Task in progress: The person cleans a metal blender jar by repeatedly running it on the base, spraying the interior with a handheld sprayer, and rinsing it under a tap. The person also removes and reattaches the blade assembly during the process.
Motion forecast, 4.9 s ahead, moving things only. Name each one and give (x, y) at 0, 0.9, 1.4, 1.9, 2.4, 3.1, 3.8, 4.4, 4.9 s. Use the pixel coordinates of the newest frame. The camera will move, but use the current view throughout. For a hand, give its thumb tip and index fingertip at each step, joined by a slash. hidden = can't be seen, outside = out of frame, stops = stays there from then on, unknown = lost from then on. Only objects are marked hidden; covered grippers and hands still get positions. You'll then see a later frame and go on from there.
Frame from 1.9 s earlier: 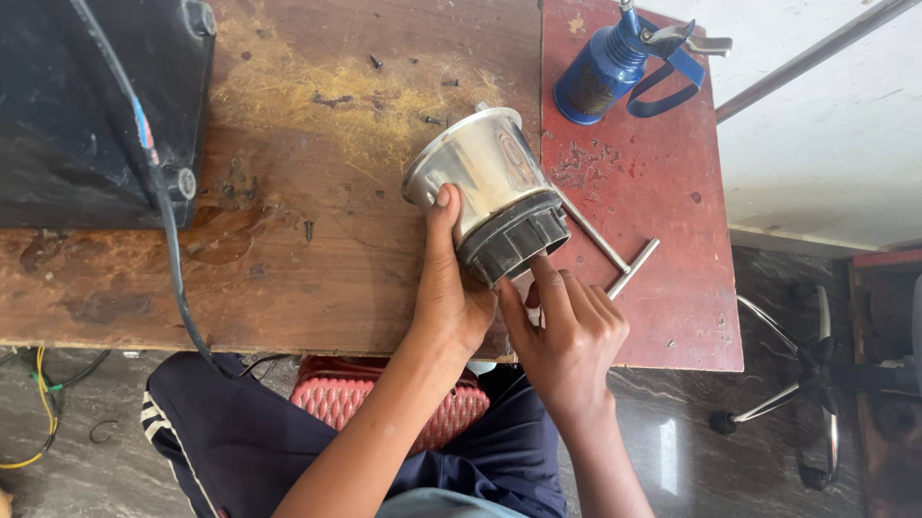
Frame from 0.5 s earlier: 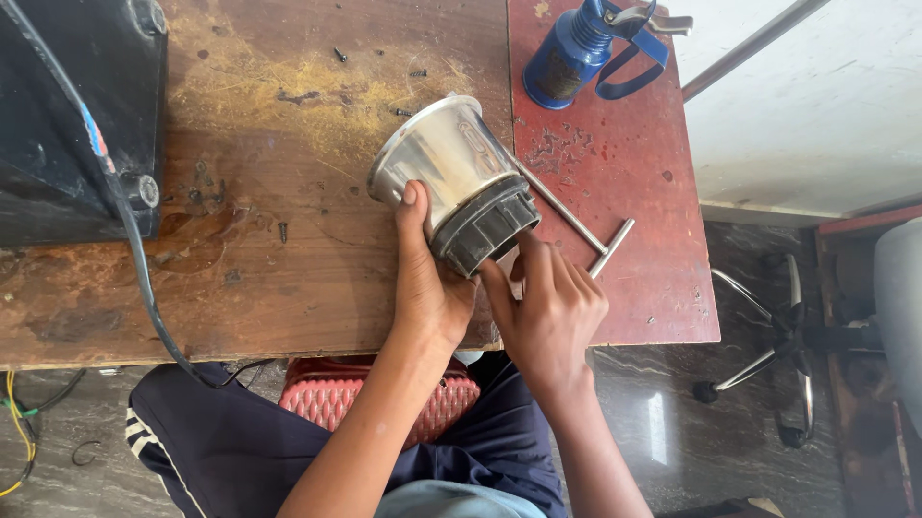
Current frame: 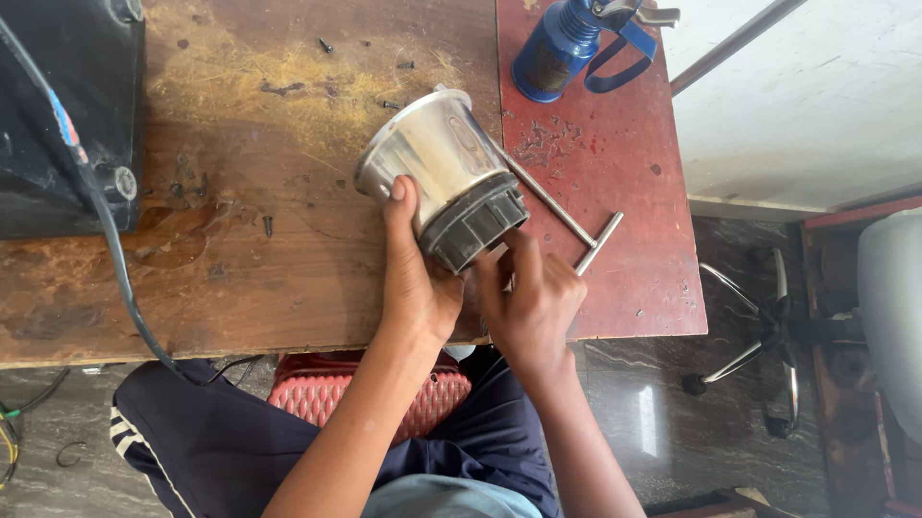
steel blender jar: (441, 177) (442, 178) (441, 176) (440, 174) (446, 181) (583, 249) (617, 262) (597, 254) (602, 252)
left hand: (392, 188)/(433, 172) (394, 189)/(438, 169) (391, 179)/(440, 164) (388, 181)/(438, 166) (399, 184)/(440, 166) (555, 355)/(528, 188) (585, 368)/(551, 183) (571, 367)/(532, 182) (577, 366)/(536, 185)
right hand: (491, 242)/(506, 246) (475, 263)/(495, 237) (480, 260)/(502, 233) (471, 273)/(500, 228) (477, 254)/(505, 229) (541, 261)/(529, 251) (565, 314)/(546, 250) (544, 307)/(527, 248) (537, 303)/(526, 247)

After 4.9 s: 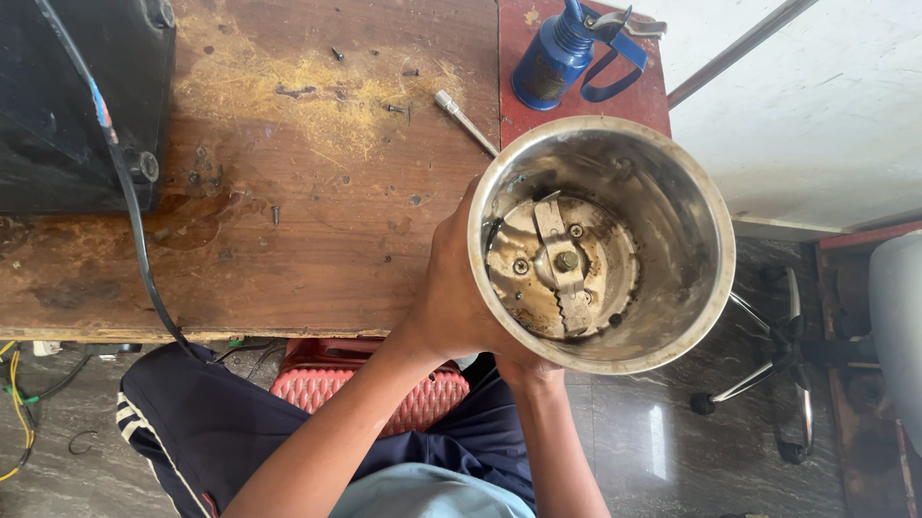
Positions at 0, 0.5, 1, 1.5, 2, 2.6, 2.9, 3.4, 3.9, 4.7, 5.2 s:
steel blender jar: (596, 249) (607, 260) (581, 219) (501, 119) (465, 64) (424, 59) (421, 24) (412, 10) (471, 37) (483, 118) (501, 172)
blue pump oil can: (556, 59) (556, 59) (556, 59) (576, 41) (578, 47) (626, 101) (606, 212) (595, 211) (697, 210) (634, 166) (607, 244)
left hand: (565, 353)/(530, 180) (586, 377)/(548, 197) (573, 329)/(518, 161) (518, 212)/(442, 74) (495, 156)/(415, 39) (359, 46)/(435, 58) (342, 16)/(444, 21) (359, 3)/(427, 28) (499, 123)/outside (432, 174)/(458, 55) (488, 196)/(499, 105)
right hand: (535, 301)/(526, 248) (534, 307)/(532, 251) (522, 295)/(547, 239) (648, 38)/(647, 38) (647, 56)/(596, 84) (855, 80)/(750, 162) (801, 187)/(724, 234) (743, 189)/(696, 242) (863, 175)/(817, 238) (681, 96)/(690, 163) (705, 212)/(675, 251)

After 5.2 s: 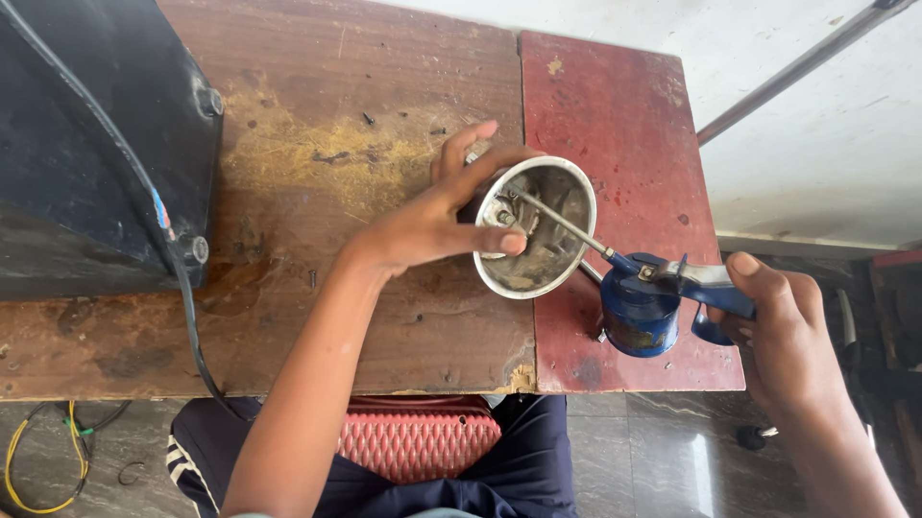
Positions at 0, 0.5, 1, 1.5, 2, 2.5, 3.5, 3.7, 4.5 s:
steel blender jar: (529, 226) (519, 249) (508, 256) (509, 248) (512, 247) (510, 246) (513, 246) (510, 244) (507, 232)
blue pump oil can: (641, 304) (671, 317) (699, 318) (717, 301) (725, 299) (727, 297) (730, 292) (735, 296) (732, 288)
left hand: (517, 253)/(524, 157) (503, 309)/(459, 144) (487, 311)/(478, 170) (483, 290)/(480, 167) (489, 286)/(485, 168) (486, 282)/(482, 168) (487, 284)/(480, 168) (485, 280)/(476, 167) (462, 213)/(481, 204)
right hand: (745, 261)/(714, 299) (762, 297)/(730, 328) (761, 260)/(754, 300) (769, 230)/(781, 285) (771, 231)/(790, 286) (768, 221)/(784, 274) (770, 215)/(787, 250) (773, 224)/(783, 251) (762, 212)/(772, 234)

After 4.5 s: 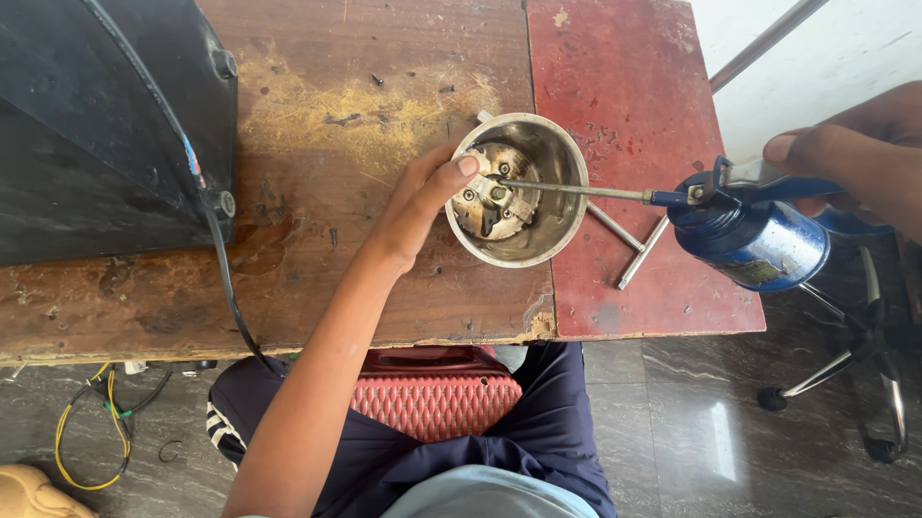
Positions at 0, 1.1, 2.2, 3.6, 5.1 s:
steel blender jar: (514, 190) (517, 215) (517, 213) (522, 194) (536, 160)
blue pump oil can: (745, 235) (765, 236) (763, 233) (788, 223) (688, 102)
left hand: (468, 169)/(487, 167) (477, 217)/(483, 145) (476, 214)/(483, 146) (471, 150)/(501, 176) (594, 253)/(446, 107)
right hand: (774, 153)/(785, 177) (799, 155)/(810, 166) (808, 139)/(813, 150) (896, 153)/(853, 162) (551, 216)/(542, 174)

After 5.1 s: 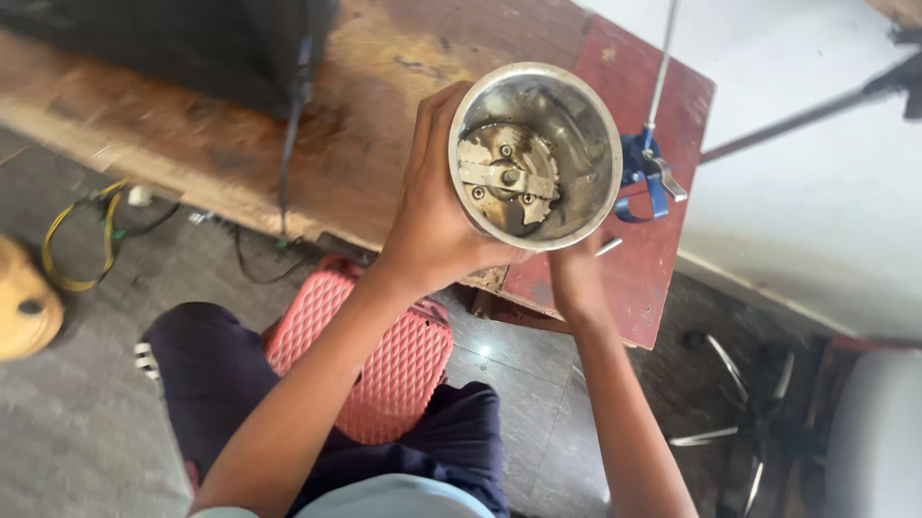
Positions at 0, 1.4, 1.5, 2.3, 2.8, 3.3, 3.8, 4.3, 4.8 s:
steel blender jar: (530, 160) outside outside outside outside outside outside outside outside
left hand: (545, 241)/(484, 99) outside outside outside outside outside outside outside outside
right hand: (535, 210)/(544, 177) outside outside outside outside outside outside outside outside

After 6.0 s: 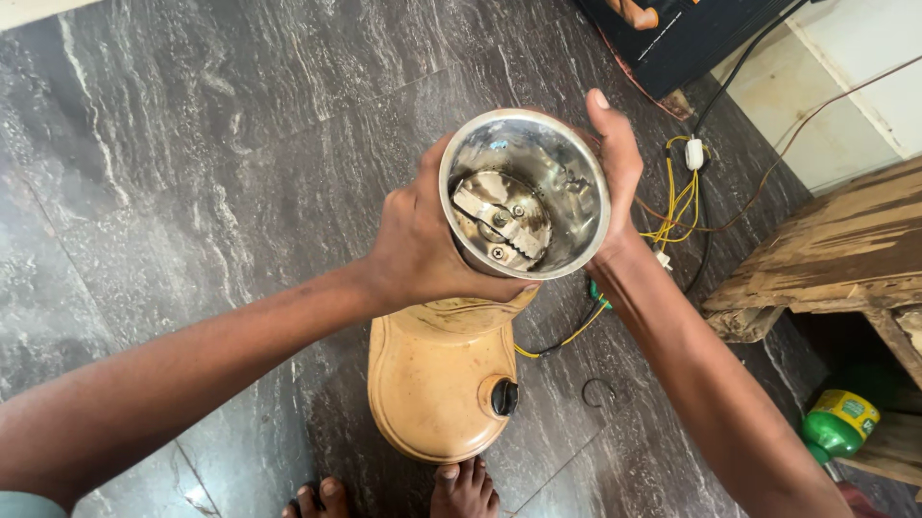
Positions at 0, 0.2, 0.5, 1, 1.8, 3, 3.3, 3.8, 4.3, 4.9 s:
steel blender jar: (521, 197) (523, 201) (529, 196) (508, 169) (401, 245) hidden hidden hidden hidden hidden
left hand: (529, 285)/(459, 130) (527, 286)/(469, 125) (521, 280)/(486, 126) (510, 291)/(442, 153) (346, 288)/(326, 173) outside unknown
right hand: (604, 94)/(511, 128) (612, 105)/(515, 121) (621, 112)/(537, 120) (561, 197)/(553, 169) (808, 151)/(900, 156) outside unknown

